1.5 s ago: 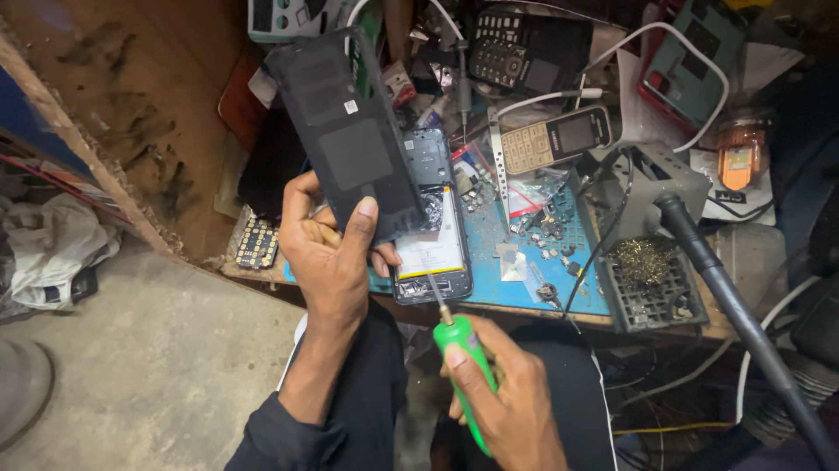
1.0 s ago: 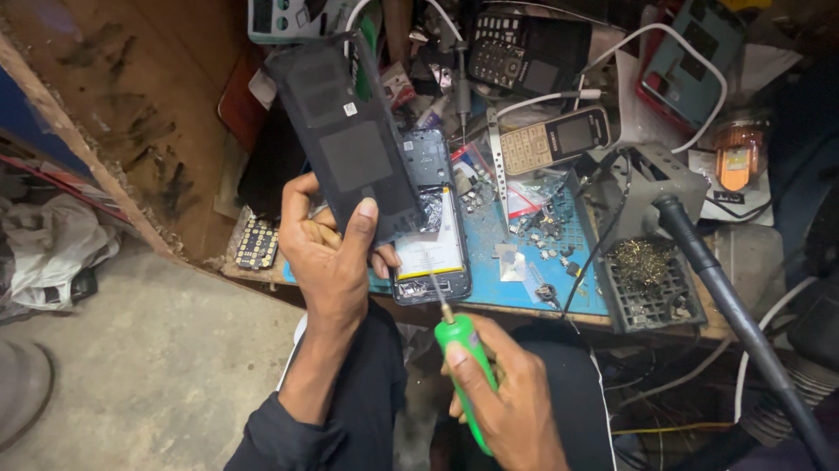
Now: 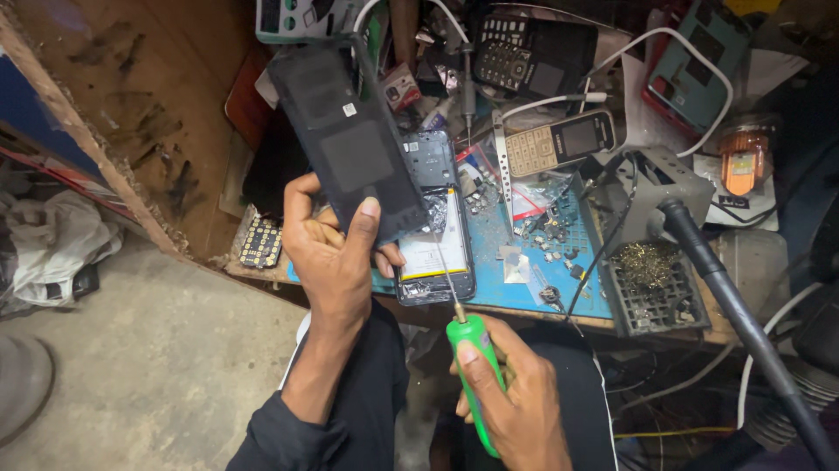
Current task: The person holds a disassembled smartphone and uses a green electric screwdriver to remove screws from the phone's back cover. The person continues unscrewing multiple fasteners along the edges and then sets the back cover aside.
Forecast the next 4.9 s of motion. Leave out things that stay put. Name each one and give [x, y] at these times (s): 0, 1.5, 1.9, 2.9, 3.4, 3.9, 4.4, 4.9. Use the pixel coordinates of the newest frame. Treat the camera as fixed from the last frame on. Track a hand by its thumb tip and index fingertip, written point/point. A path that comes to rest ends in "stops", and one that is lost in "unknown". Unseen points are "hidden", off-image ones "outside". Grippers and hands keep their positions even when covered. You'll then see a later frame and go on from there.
dark phone back cover: [347, 139] [340, 139] [343, 142] [348, 139] [349, 142] [348, 137] [396, 160] [392, 152]
left hand: [373, 200]/[341, 182] [370, 198]/[336, 185] [373, 201]/[337, 189] [376, 201]/[340, 184] [377, 197]/[343, 177] [391, 209]/[286, 147] [436, 228]/[434, 230] [425, 216]/[423, 222]
right hand: [464, 346]/[459, 316] [464, 346]/[459, 318] [455, 352]/[449, 325] [453, 357]/[444, 326] [467, 352]/[455, 324] [474, 353]/[463, 317] [472, 365]/[462, 323] [475, 370]/[440, 335]

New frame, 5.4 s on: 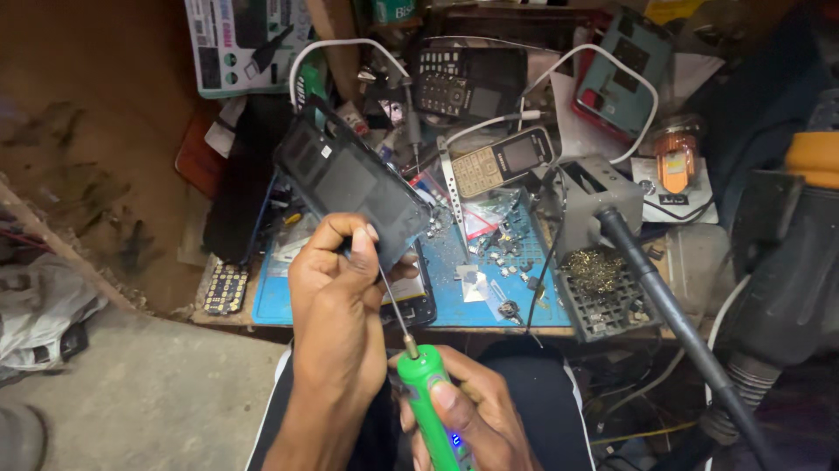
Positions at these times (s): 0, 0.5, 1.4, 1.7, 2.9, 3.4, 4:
dark phone back cover: [349, 181] [358, 179] [380, 253] [417, 264] [426, 274] stops
green electric screwdriver: [434, 403] [440, 410] [471, 403] [464, 407] [479, 399] stops
black phone screen panel: [244, 181] [244, 181] [244, 181] [244, 181] [248, 213] [242, 236] [242, 236]
left hand: [368, 226]/[374, 230] [360, 218]/[367, 221] [382, 305]/[378, 322] [418, 331]/[405, 340] [282, 267]/[248, 225] [339, 286]/[320, 260] [278, 300]/[292, 260]
right hand: [448, 388]/[398, 373] [460, 374]/[394, 374] [491, 402]/[453, 331] [477, 409]/[447, 336] [496, 395]/[462, 334] stops

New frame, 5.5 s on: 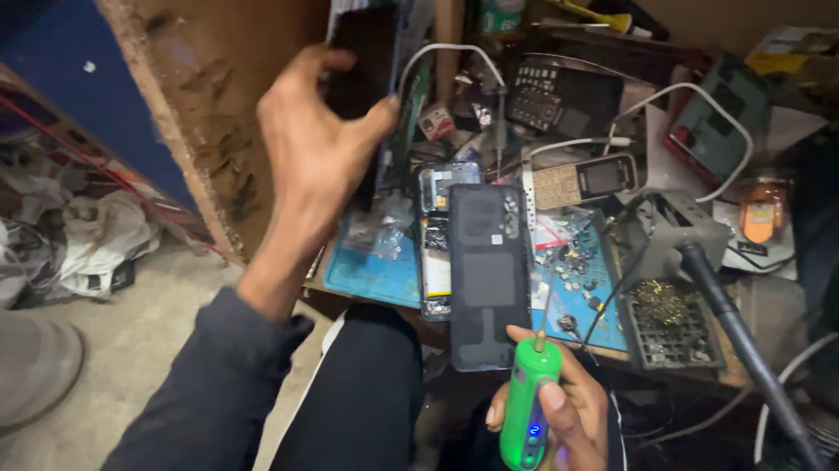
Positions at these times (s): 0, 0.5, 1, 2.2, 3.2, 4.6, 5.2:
dark phone back cover: [489, 277] [488, 274] [493, 275] [507, 267] [452, 224] [428, 228] [421, 225]
green electric screwdriver: [530, 399] [530, 396] [534, 396] [535, 396] [495, 409] [482, 416] [481, 417]
black phone screen panel: [363, 65] [392, 22] hidden hidden hidden hidden hidden
left hand: [386, 103]/[342, 64] [419, 25]/[418, 9] [420, 26]/[413, 10] [499, 324]/[471, 261] [401, 260]/[400, 230] [338, 231]/[380, 195] [327, 231]/[373, 196]
right hand: [556, 391]/[516, 335] [556, 383]/[514, 332] [563, 387]/[517, 333] [555, 382]/[524, 328] [490, 389]/[473, 348] [470, 385]/[458, 353] [471, 384]/[457, 361]

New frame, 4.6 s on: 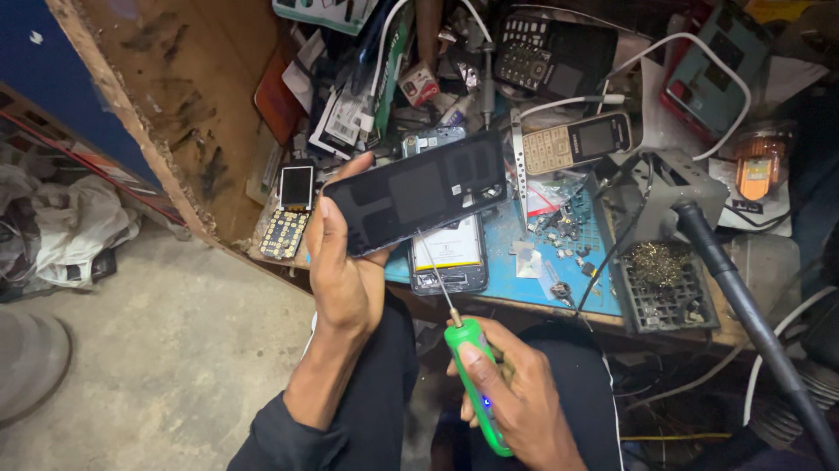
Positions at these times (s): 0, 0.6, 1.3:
left hand: [319, 198]/[363, 160] [308, 199]/[355, 161] [300, 198]/[347, 161]

